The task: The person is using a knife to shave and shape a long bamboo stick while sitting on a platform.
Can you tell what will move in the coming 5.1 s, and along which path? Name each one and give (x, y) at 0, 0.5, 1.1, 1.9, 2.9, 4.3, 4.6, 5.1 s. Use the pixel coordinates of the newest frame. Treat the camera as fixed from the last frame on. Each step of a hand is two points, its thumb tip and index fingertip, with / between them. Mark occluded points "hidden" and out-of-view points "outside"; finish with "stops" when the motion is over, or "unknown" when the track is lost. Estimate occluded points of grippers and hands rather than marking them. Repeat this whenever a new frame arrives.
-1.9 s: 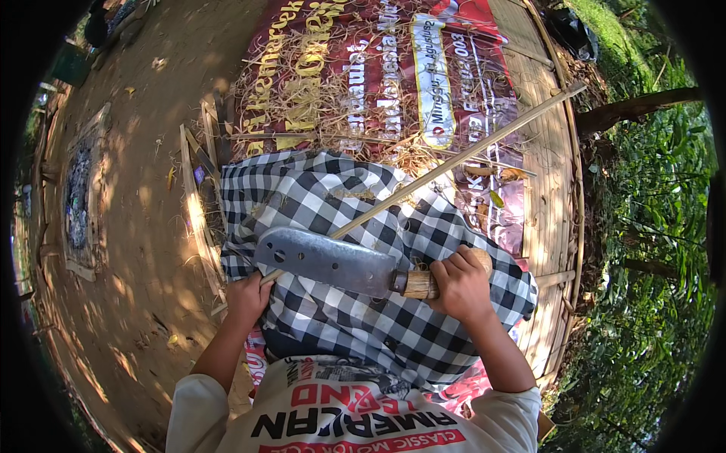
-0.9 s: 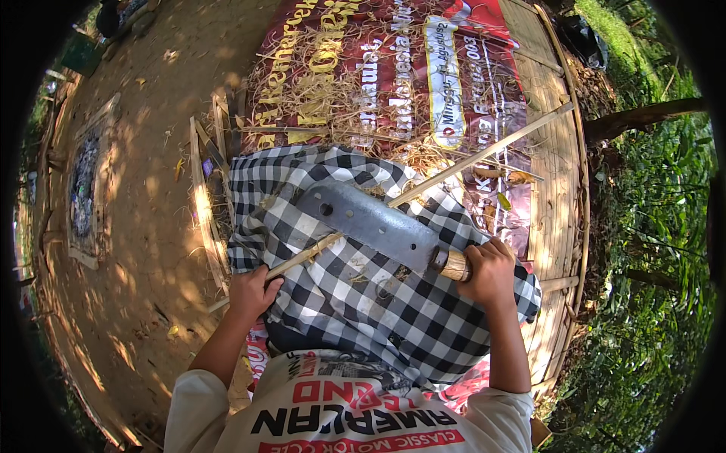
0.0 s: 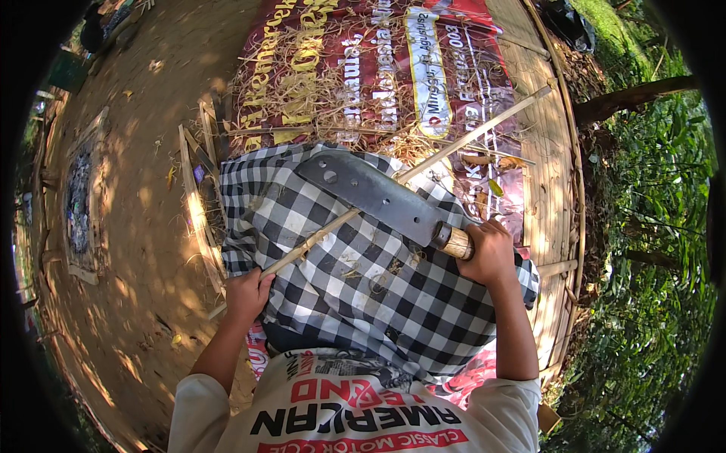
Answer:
wide-bladed knife with wooden handle: (392, 205) (398, 197) (509, 142) (350, 226) (414, 232) (411, 204) (396, 216) (377, 222)
long thin bamboo stick: (383, 194) (378, 194) (382, 200) (386, 210) (396, 212) (394, 207) (396, 200) (394, 200)
right hand: (465, 252)/(470, 238) (460, 244)/(467, 230) (519, 224)/(527, 221) (424, 275)/(430, 261) (491, 267)/(495, 252) (474, 265)/(481, 255) (474, 258)/(480, 249) (459, 262)/(464, 251)

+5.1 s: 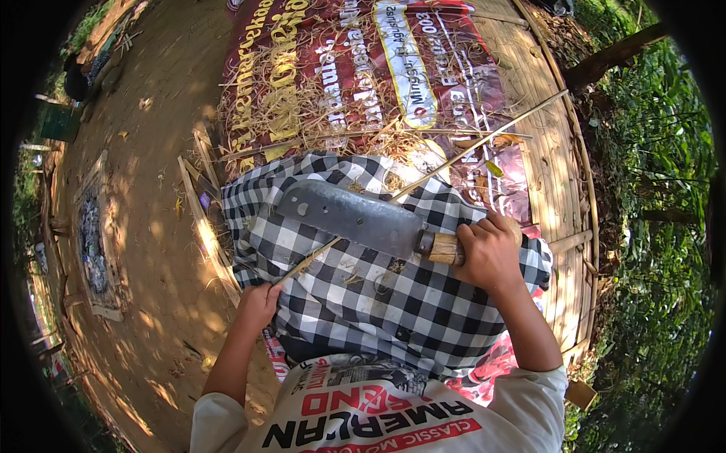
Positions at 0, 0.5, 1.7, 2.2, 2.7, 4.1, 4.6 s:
wide-bladed knife with wooden handle: (375, 223) (372, 225) (416, 192) (470, 147) (515, 138) (443, 194) (551, 150)
long thin bamboo stick: (394, 198) (399, 201) (401, 177) (405, 174) (410, 182) (407, 161) (413, 173)
left hand: (280, 284)/(272, 295) (279, 282)/(271, 292) (273, 280)/(266, 293) (272, 278)/(265, 292) (272, 278)/(265, 292) (265, 279)/(256, 295) (268, 278)/(262, 288)
right hand: (465, 252)/(468, 241) (460, 262)/(462, 250) (485, 255)/(496, 244) (515, 226)/(524, 216) (548, 212)/(554, 209) (518, 232)/(524, 222) (550, 230)/(560, 229)

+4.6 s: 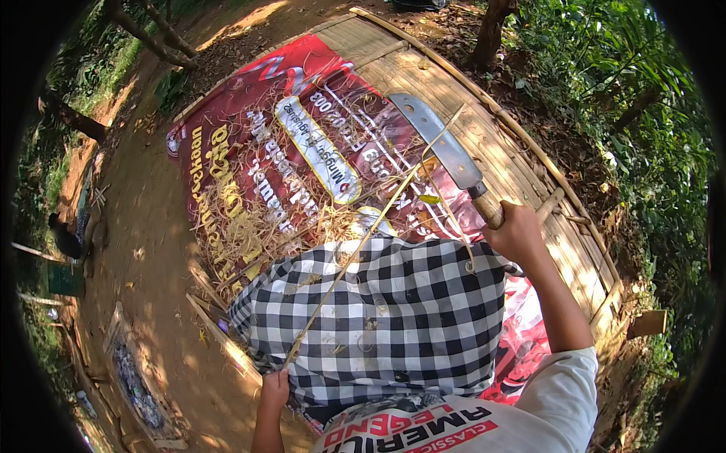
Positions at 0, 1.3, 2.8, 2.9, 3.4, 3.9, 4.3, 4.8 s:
wide-bladed knife with wooden handle: (451, 156) (482, 110) (469, 172) (469, 169) (499, 181) (447, 220) (441, 214) (393, 210)
long thin bamboo stick: (365, 239) (375, 245) (285, 175) (262, 184) (213, 284) (251, 310) (273, 344) (281, 327)
left hand: (284, 370)/(285, 380) (294, 361)/(294, 369) (313, 310)/(321, 339) (301, 313)/(317, 341) (263, 285)/(289, 305) (303, 287)/(321, 276) (314, 298)/(329, 291) (302, 292)/(315, 281)
right hand: (490, 226)/(501, 218) (522, 168)/(530, 166) (462, 228)/(458, 229) (462, 227)/(459, 227) (496, 244)/(489, 235) (439, 317)/(436, 298) (428, 269)/(423, 263) (394, 262)/(387, 253)

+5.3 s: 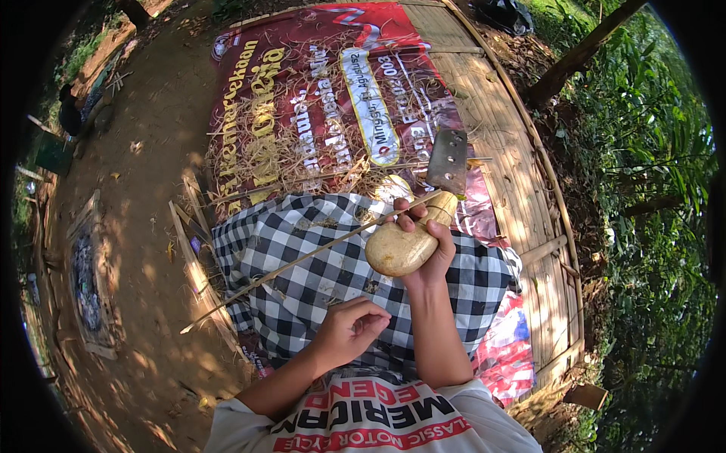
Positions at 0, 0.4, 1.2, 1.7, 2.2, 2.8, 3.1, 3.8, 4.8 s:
wide-bladed knife with wooden handle: (444, 185) (459, 198) (505, 207) (544, 202) (516, 191) (337, 268) (426, 208) (378, 234) (328, 239)
long thin bamboo stick: (309, 255) (328, 259) (340, 263) (345, 260) (339, 200) (348, 232) (357, 233) (366, 223) (325, 204)
left hand: (383, 321)/(386, 316) (451, 349)/(472, 337) (275, 317)/(260, 295) (248, 300)/(238, 307) (294, 273)/(289, 292) (308, 290)/(300, 314) (300, 300)/(290, 324) (293, 309)/(288, 328) (271, 306)/(267, 323)
right hand: (433, 225)/(424, 215) (438, 254)/(426, 232) (514, 253)/(501, 235) (547, 218)/(534, 211) (466, 289)/(478, 275) (399, 330)/(413, 299) (455, 289)/(470, 263) (430, 298)/(445, 268) (383, 266)/(397, 238)

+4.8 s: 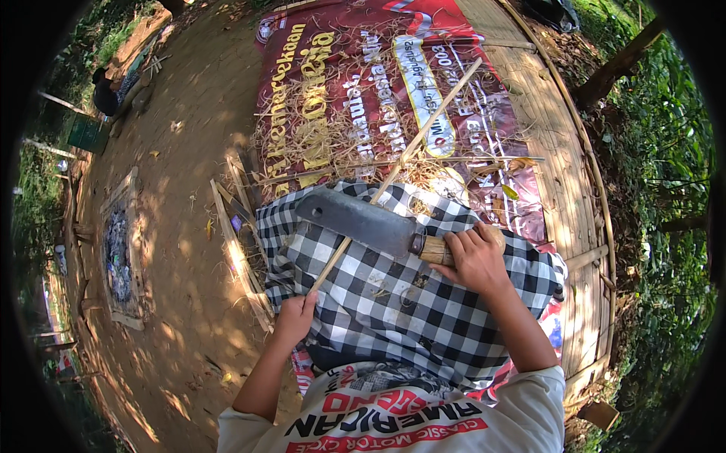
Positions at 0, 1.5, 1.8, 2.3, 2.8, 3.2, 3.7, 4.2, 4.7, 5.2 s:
wide-bladed knife with wooden handle: (382, 230) (352, 225) (378, 206) (389, 199) (382, 193) (469, 131) (380, 206) (351, 241) (375, 220) (410, 178)
long thin bamboo stick: (379, 194) (379, 201) (381, 208) (382, 205) (384, 189) (386, 197) (392, 188) (386, 199) (381, 203) (382, 214)
right hand: (435, 262)/(452, 235) (398, 267)/(426, 250) (424, 243)/(452, 226) (436, 242)/(461, 225) (424, 240)/(455, 228) (482, 190)/(507, 192) (429, 248)/(451, 230) (396, 277)/(421, 257) (423, 246)/(450, 224) (443, 218)/(469, 203)

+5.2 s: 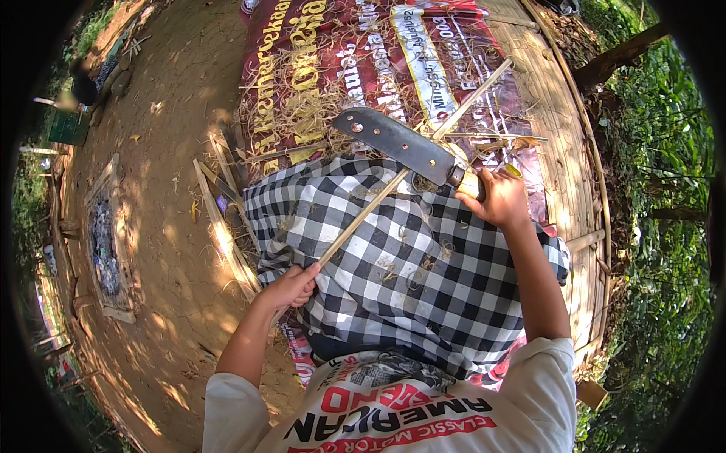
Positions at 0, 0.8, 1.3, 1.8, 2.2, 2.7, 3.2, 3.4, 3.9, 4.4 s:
wide-bladed knife with wooden handle: (417, 154) (387, 191) (426, 168) (442, 137) (455, 140) (386, 189) (389, 200) (428, 158) (399, 189) (512, 125)
long thin bamboo stick: (386, 191) (390, 170) (393, 187) (388, 216) (377, 222) (382, 204) (379, 215) (374, 215) (383, 215) (392, 224)
left hand: (317, 265)/(300, 289) (311, 266)/(295, 289) (284, 295)/(284, 302) (292, 288)/(289, 278) (312, 280)/(303, 282) (309, 298)/(298, 315) (309, 295)/(299, 310) (307, 299)/(298, 315) (311, 293)/(297, 310) (314, 293)/(300, 308)
right hand: (453, 197)/(479, 182) (438, 230)/(468, 213) (469, 234)/(496, 219) (465, 224)/(478, 215) (473, 229)/(482, 225) (432, 249)/(456, 234) (438, 232)/(463, 215) (472, 201)/(500, 195) (441, 235)/(468, 223) (527, 171)/(547, 181)

